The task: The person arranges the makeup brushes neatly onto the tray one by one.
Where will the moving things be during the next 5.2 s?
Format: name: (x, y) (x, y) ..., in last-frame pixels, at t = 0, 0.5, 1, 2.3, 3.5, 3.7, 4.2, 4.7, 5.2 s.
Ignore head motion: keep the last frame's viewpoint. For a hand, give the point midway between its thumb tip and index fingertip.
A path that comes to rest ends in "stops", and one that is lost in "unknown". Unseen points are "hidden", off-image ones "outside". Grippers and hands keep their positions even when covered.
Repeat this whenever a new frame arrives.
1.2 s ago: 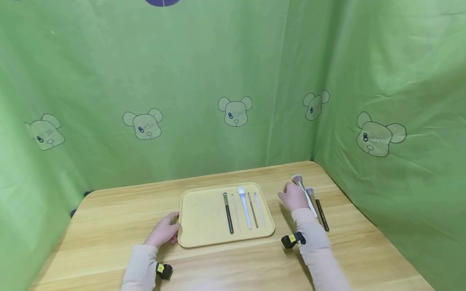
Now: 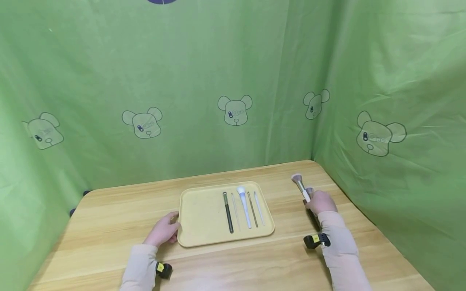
black makeup pencil: hidden (304, 208) (303, 208) (302, 205) (273, 202) (264, 202) (245, 203) (230, 206) (221, 209)
right hand: (318, 204) (318, 204) (317, 206) (310, 200) (283, 197) (274, 197) (255, 198) (241, 201) (233, 204)

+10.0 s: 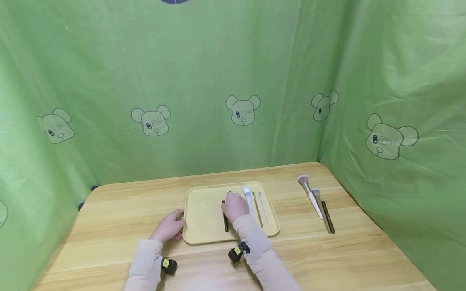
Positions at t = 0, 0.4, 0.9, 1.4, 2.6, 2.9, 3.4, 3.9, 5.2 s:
right hand: (237, 203) (242, 201) (255, 196) (277, 191) (319, 195) (321, 196) (322, 198) (319, 199) (313, 194)

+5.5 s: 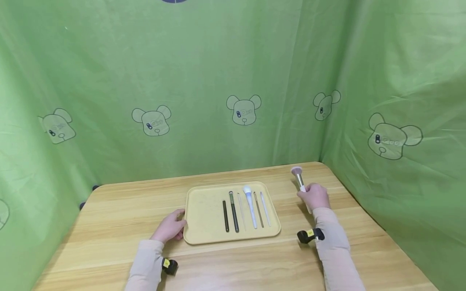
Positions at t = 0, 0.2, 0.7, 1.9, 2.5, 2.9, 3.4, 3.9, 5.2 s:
large white-handled powder brush: (303, 189) (300, 188) (288, 188) (235, 191) (220, 195) (216, 201) (215, 205) (215, 208) (215, 210)
right hand: (311, 192) (308, 192) (297, 192) (247, 195) (232, 199) (227, 204) (226, 206) stops

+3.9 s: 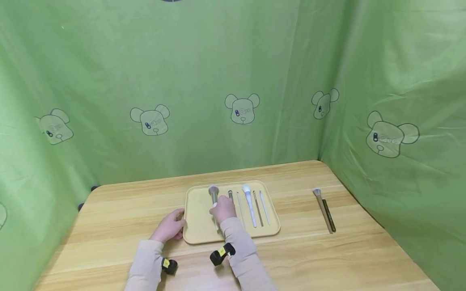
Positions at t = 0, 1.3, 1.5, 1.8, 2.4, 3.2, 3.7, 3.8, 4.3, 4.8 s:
right hand: (225, 208) (226, 209) (226, 209) (226, 209) (227, 206) (237, 195) (254, 189) (258, 188) (288, 186) (311, 189)

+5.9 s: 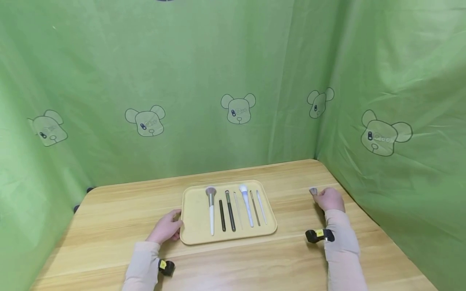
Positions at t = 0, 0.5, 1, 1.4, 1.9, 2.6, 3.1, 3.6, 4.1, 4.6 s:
brown-handled makeup brush: (320, 208) (321, 208) (320, 208) (317, 208) (315, 208) (314, 207) (314, 203) (309, 200) (299, 196) (282, 193)
right hand: (327, 197) (328, 199) (328, 200) (326, 200) (325, 203) (324, 203) (320, 199) (316, 195) (307, 192) (291, 191)

